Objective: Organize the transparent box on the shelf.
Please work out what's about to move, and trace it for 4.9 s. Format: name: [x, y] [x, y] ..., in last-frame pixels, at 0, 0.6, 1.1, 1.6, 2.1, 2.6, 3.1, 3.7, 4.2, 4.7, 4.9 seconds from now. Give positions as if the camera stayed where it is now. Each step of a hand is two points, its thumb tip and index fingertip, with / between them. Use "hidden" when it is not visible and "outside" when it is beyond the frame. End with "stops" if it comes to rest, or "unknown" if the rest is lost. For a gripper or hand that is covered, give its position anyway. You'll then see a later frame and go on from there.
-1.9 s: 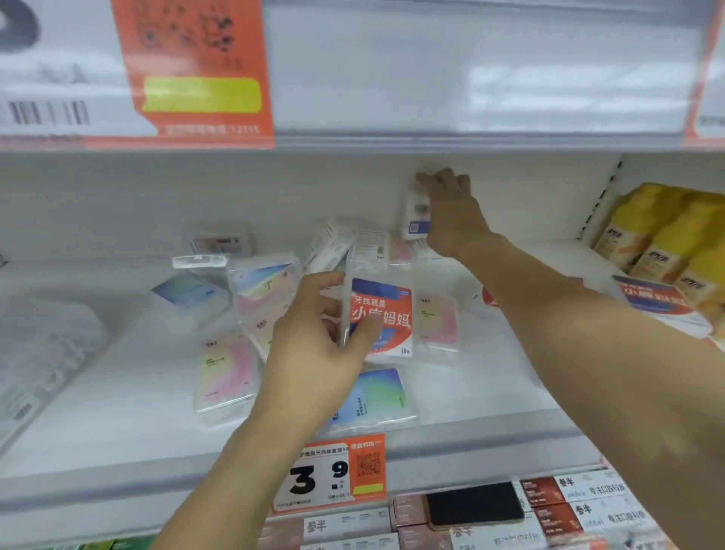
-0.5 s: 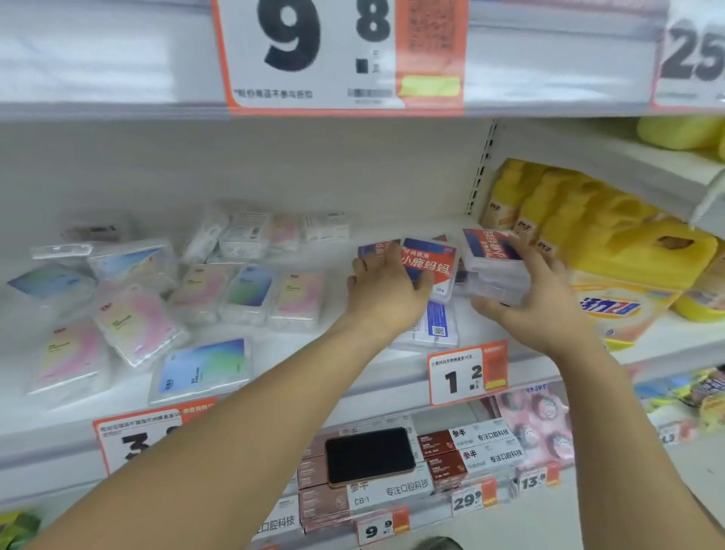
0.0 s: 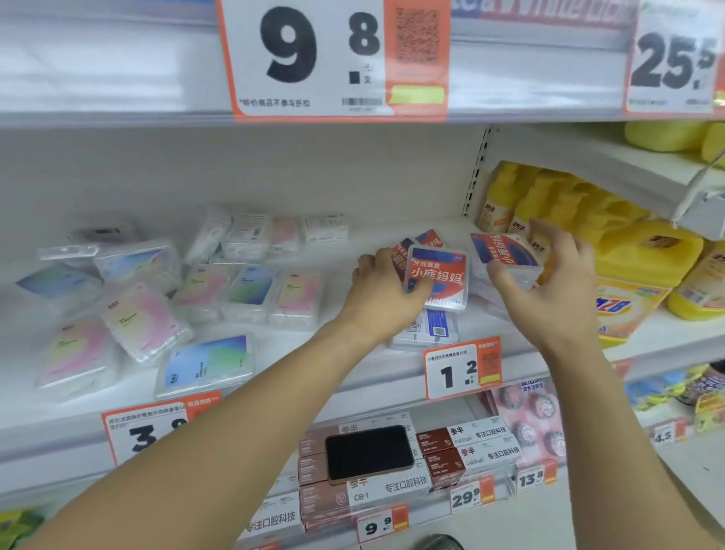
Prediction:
red and blue label floss box: [437, 277] [420, 273] stops
red and blue label floss box: [68, 252] [68, 252] [68, 252] [68, 252] [68, 252] [68, 252] hidden hidden hidden [96, 258] [114, 252]
clear box with pink label: [144, 321] [97, 312] [50, 303] [107, 333] [113, 333] [118, 343] stops
clear box with pink label: [298, 297] [298, 297] [267, 271] [198, 296] stops
clear box with pink label: [115, 275] [115, 275] [115, 275] [115, 275] [115, 275] [115, 275] [115, 275] [115, 275] [115, 275] [115, 275] [136, 279]
clear box with blue label: [208, 236] [208, 236] [208, 236] [208, 236] [208, 236] [174, 223] [128, 207] [60, 210] [59, 229] stops
clear box with pink label: [325, 229] [325, 229] [325, 229] [325, 229] [325, 229] [325, 229] [316, 224] [291, 217] [223, 248] stops
clear box with white barcode label: [247, 235] [247, 235] [247, 235] [247, 235] [245, 233] [281, 273] [274, 282] [274, 282] [274, 282] [272, 298] [273, 298]
left hand: [427, 276]/[402, 257] [218, 323]/[222, 285] [47, 315]/[13, 259] [113, 362]/[94, 279] [58, 285]/[72, 265] [213, 231]/[208, 201] [141, 182]/[134, 166] [91, 196]/[75, 157] [64, 199]/[57, 183] [110, 284]/[102, 248] [112, 281]/[122, 257]
right hand: [494, 262]/[529, 224] [257, 338]/[278, 275] [232, 277]/[250, 250] [219, 256]/[240, 219] [235, 254]/[234, 221] [266, 264]/[278, 231] [290, 226]/[295, 212] [296, 191]/[309, 221] [236, 227]/[246, 234] [216, 255]/[263, 249] [224, 235]/[267, 245]

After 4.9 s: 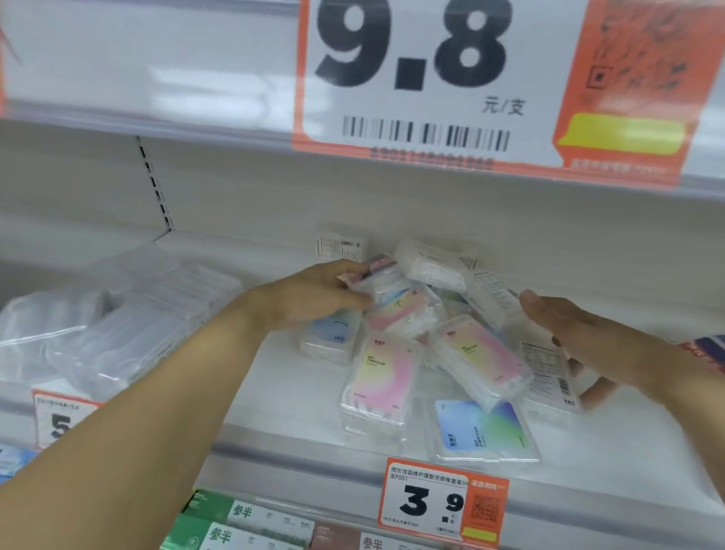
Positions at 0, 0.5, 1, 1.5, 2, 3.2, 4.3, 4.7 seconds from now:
red and blue label floss box: [372, 272] [377, 272] [361, 256] [552, 296] outside outside hidden hidden
clear box with pink label: [495, 299] [485, 291] [486, 283] [498, 291] [509, 299] [509, 299] hidden hidden
pack of clear purple-label boxes: hidden hidden hidden hidden hidden hidden [100, 370] [83, 359]
left hand: [373, 303]/[373, 277] [370, 259]/[361, 229] [366, 257]/[341, 218] [496, 300]/[475, 275] [612, 404]/[572, 335] outside/[723, 368] [312, 342]/[309, 324] [49, 323]/[83, 317]
right hand: [527, 294]/[521, 302] [462, 292]/[464, 270] [465, 281]/[471, 260] [574, 283]/[604, 256] outside outside [403, 423]/[406, 331] [67, 403]/[106, 318]

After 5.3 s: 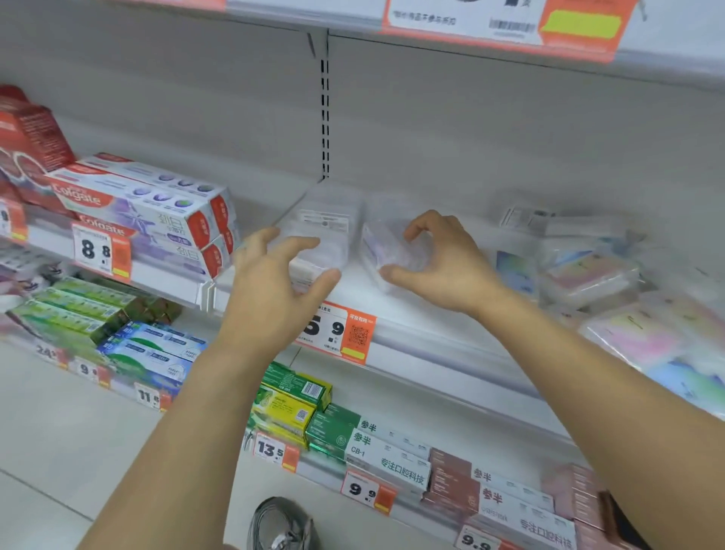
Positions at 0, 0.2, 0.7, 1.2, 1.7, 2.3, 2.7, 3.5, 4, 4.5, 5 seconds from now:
pack of clear purple-label boxes: [391, 247] [402, 255] [394, 280] [390, 289] [391, 281] [392, 274] [390, 284] stops
pack of clear purple-label boxes: [312, 252] [314, 253] [316, 264] [328, 216] [320, 231] [322, 263] [323, 268] [316, 266] stops
pack of clear purple-label boxes: [328, 212] [328, 212] [328, 212] [328, 212] [328, 212] [328, 212] [328, 212] [328, 212] [334, 209] [358, 157] [318, 152]
pack of clear purple-label boxes: [394, 210] [394, 210] [394, 210] [394, 210] [394, 210] [394, 210] [394, 210] [403, 218] [402, 227] stops
left hand: [333, 270]/[319, 239] [329, 268]/[319, 236] [314, 273]/[315, 234] [325, 241]/[303, 182] [301, 234]/[282, 197] [325, 265]/[320, 246] [330, 262]/[321, 255] [334, 183]/[328, 182] [360, 198]/[345, 177] [325, 136]/[351, 142] [301, 153]/[301, 150]
right hand: [384, 270]/[404, 237] [422, 251]/[416, 240] [392, 277]/[395, 230] [339, 174]/[354, 193] [339, 271]/[342, 205] [388, 296]/[383, 252] [387, 319]/[381, 267] [385, 231]/[387, 195] [410, 225]/[417, 211] [358, 117]/[350, 135] [352, 197]/[334, 102]

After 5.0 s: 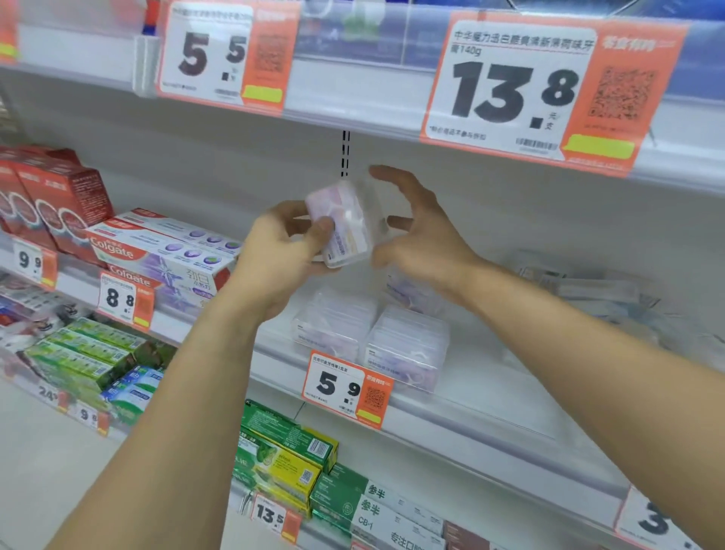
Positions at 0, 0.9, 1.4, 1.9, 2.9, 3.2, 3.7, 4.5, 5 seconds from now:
clear box with pink label: [666, 408] [666, 408] [666, 408] [666, 408] [666, 408] [666, 408] [666, 408] [661, 390] [603, 354]
pack of clear purple-label boxes: [346, 222] [343, 234] [361, 275] [365, 283] [362, 280] [356, 282] stops
pack of clear purple-label boxes: [415, 291] [415, 291] [418, 292] [426, 301] [420, 298] [421, 304] stops
left hand: [328, 220]/[327, 216] [309, 228]/[336, 209] [358, 245]/[358, 236] [360, 276]/[357, 257] [348, 280]/[334, 287] [385, 225]/[376, 216] [694, 459]/[659, 352] [666, 447]/[659, 357] [594, 381]/[601, 323]
right hand: [374, 261]/[360, 176] [376, 251]/[380, 222] [415, 290]/[409, 268] [427, 303]/[423, 281] [424, 319]/[436, 293] [525, 285]/[527, 270] [721, 503]/[702, 381] outside outside

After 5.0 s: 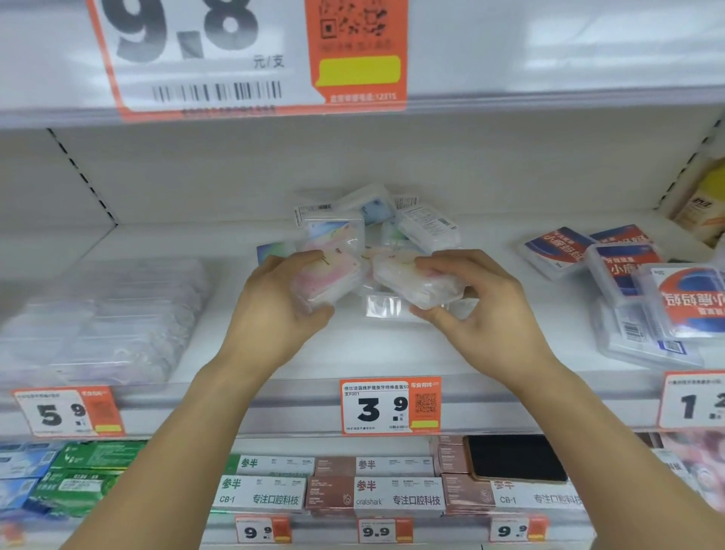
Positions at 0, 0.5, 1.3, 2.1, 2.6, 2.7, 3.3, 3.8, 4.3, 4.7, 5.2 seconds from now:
clear box with pink label: [328, 278] [303, 278] [395, 272] [426, 333] [428, 342] stops
clear box with pink label: [415, 280] [414, 303] [487, 281] [496, 340] stops
clear box with blue label: [391, 306] [391, 306] [391, 306] [391, 306] [391, 306] [391, 306] [363, 303] [303, 270] [285, 340] [274, 346] [284, 346]
clear box with blue label: hidden hidden hidden [420, 269] [420, 269] [420, 269] [420, 269] [414, 269] [365, 273] [354, 338] [357, 345]
left hand: [328, 305]/[322, 250] [317, 305]/[296, 250] [408, 304]/[378, 261] [461, 340]/[447, 301] [370, 268]/[384, 281] [381, 285]/[379, 288] [368, 315]/[363, 261] [308, 247]/[299, 209] [302, 310]/[319, 285] [297, 304]/[309, 294] [310, 314]/[324, 301]
right hand: [416, 307]/[420, 265] [410, 340]/[419, 292] [447, 307]/[493, 243] [488, 343]/[476, 282] [519, 220]/[497, 227] [476, 225]/[471, 219] [418, 280]/[410, 236] [412, 299]/[418, 255] [365, 279]/[360, 251] [343, 335]/[336, 309] [341, 344]/[336, 333]

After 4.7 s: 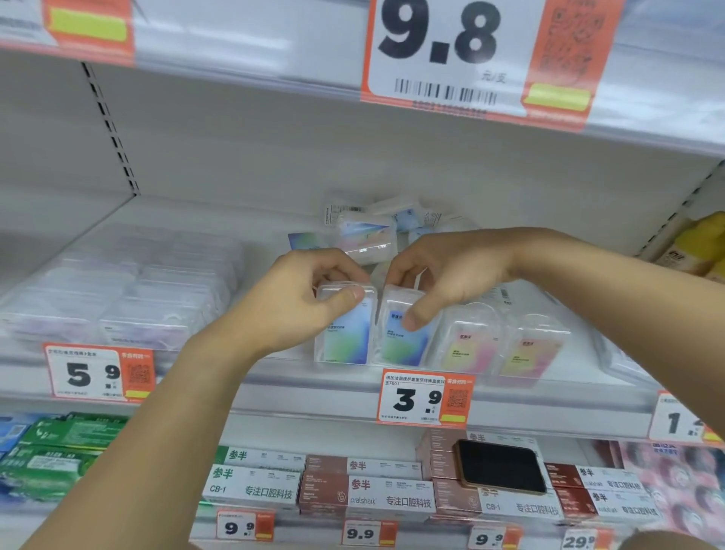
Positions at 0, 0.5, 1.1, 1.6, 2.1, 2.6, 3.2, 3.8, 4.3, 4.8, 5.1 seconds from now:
clear box with pink label: [340, 289] [340, 289] [340, 289] [340, 289] [340, 289] [333, 287] [327, 224] [426, 220] [490, 241] [485, 275] [480, 297]
clear box with pink label: [367, 243] [367, 243] [367, 243] [367, 243] [360, 244] [403, 258] [395, 259] [501, 226] [587, 254] [571, 276] [548, 292]
left hand: [363, 290]/[368, 284] [378, 300]/[382, 292] [378, 311]/[385, 301] [319, 247]/[324, 261] [332, 262]/[304, 236] [331, 285]/[313, 261] [320, 226]/[299, 200] [416, 222]/[412, 169] [484, 228]/[479, 205] [485, 253]/[481, 250] [486, 302]/[481, 296]
right hand: [398, 324]/[387, 301] [401, 332]/[391, 322] [401, 326]/[392, 320] [417, 244]/[417, 261] [362, 270]/[362, 238] [417, 286]/[408, 251] [386, 291]/[397, 249] [517, 226]/[504, 212] [609, 220]/[598, 221] [600, 247]/[572, 242] [548, 285]/[534, 264]

